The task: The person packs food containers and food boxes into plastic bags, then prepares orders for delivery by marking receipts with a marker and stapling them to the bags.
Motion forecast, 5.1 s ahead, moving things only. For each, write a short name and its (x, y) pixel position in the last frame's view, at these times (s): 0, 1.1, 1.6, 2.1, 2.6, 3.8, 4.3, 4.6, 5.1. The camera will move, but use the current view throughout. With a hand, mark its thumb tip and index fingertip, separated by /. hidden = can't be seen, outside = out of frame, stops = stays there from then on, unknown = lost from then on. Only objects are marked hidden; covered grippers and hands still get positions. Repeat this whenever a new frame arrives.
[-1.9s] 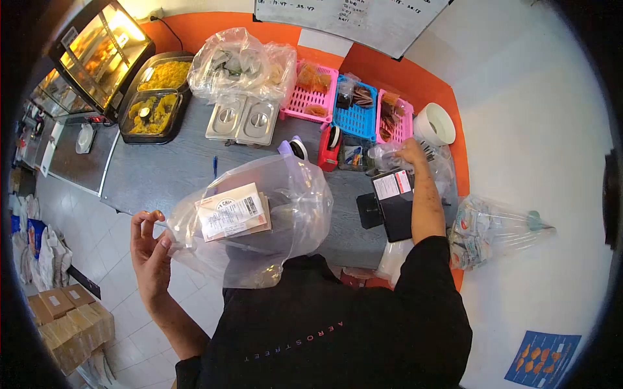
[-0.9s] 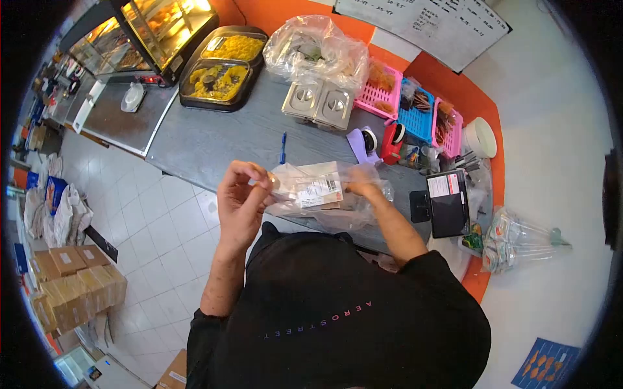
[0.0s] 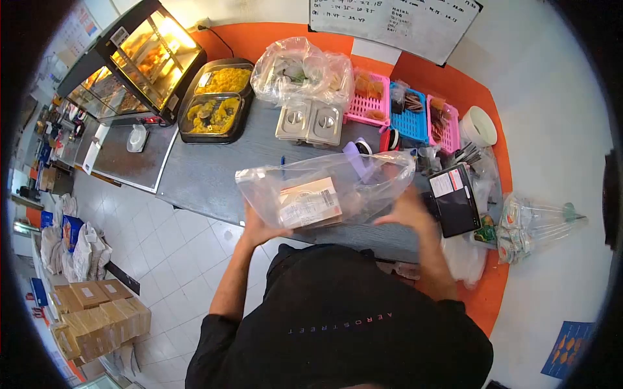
clear plastic bag of red food boxes: (313, 199) (365, 185) (344, 180) (283, 224) (328, 196) (339, 195) stops
purple tape dispenser: (359, 158) hidden hidden (377, 151) (362, 160) stops
left hand: (290, 231)/(270, 190) (306, 101)/(317, 113) (280, 90)/(266, 79) (239, 174)/(238, 170) (326, 187)/(313, 186) (336, 190)/(335, 191) (334, 193)/(338, 189) (333, 193)/(336, 192) (334, 203)/(334, 192)
right hand: (378, 218)/(391, 169) (398, 222)/(406, 203) (422, 181)/(400, 168) (391, 167)/(387, 169) (404, 154)/(404, 152) (345, 203)/(349, 195) (345, 198)/(349, 189) (345, 201)/(358, 193) (345, 198)/(346, 190)

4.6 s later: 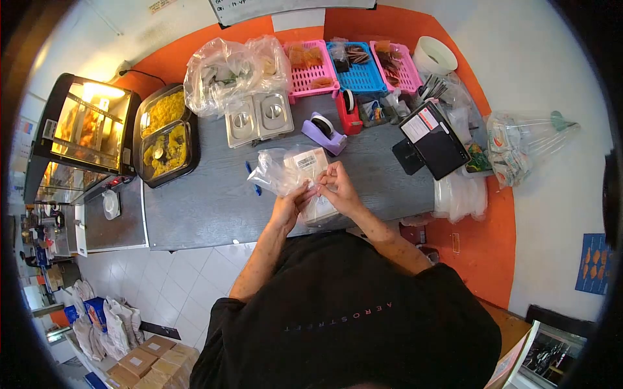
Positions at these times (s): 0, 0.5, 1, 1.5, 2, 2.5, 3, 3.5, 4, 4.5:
left hand: (303, 184)/(307, 181) (308, 195)/(305, 183) (316, 199)/(313, 190) (313, 197)/(306, 187) (311, 197)/(301, 185) (315, 196)/(307, 185) (311, 198)/(297, 183) (310, 186)/(298, 165) (403, 241)/(389, 200) (456, 352)/(476, 330)
right hand: (319, 189)/(328, 175) (318, 184)/(316, 175) (349, 148)/(352, 147) (423, 143)/(431, 129) (411, 152)/(416, 135) (413, 145)/(424, 129) (407, 148)/(415, 131) (390, 223)/(402, 219) (470, 370)/(474, 374) outside

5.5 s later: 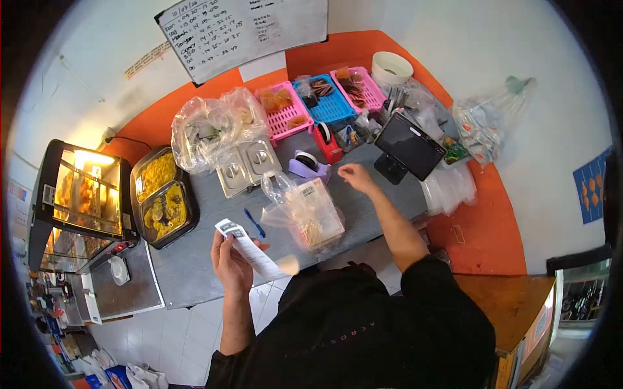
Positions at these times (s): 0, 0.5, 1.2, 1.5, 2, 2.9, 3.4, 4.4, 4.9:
purple tape dispenser: (310, 166) (306, 159) (302, 150) stops
white paper receipt: (247, 249) (271, 225) (338, 192) (339, 190) (332, 189) (326, 196) (334, 202) (324, 212) (323, 212)
left hand: (227, 237)/(230, 225) (256, 230)/(256, 218) (319, 202)/(323, 196) (323, 198)/(327, 191) (329, 201)/(329, 200) (329, 208)/(332, 209) (334, 229)/(337, 231) (329, 249)/(333, 250) (332, 251)/(332, 252)
right hand: (339, 172)/(339, 167) (310, 176)/(318, 167) (334, 147)/(333, 149) (341, 160)/(344, 160) (309, 168)/(305, 169) (307, 170)/(303, 183) (314, 163)/(311, 179) (342, 161)/(343, 166) (337, 243)/(338, 250)

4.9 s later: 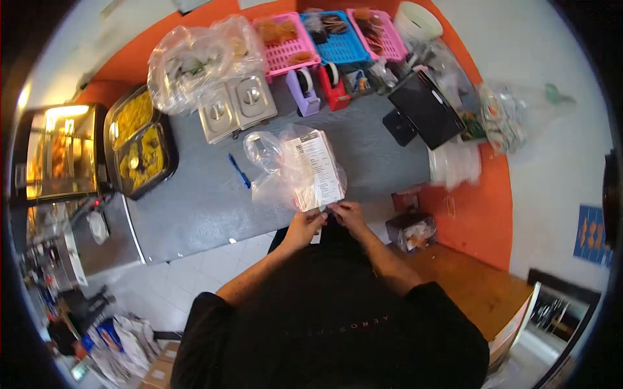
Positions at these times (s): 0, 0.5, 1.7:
clear plastic bag of red food boxes: (307, 172) (325, 193) (497, 382)
white paper receipt: (322, 173) (337, 193) hidden
left hand: (326, 217)/(326, 217) (326, 199)/(312, 193) (473, 351)/(479, 337)
right hand: (331, 206)/(331, 213) (354, 225)/(364, 203) (511, 376)/(515, 381)

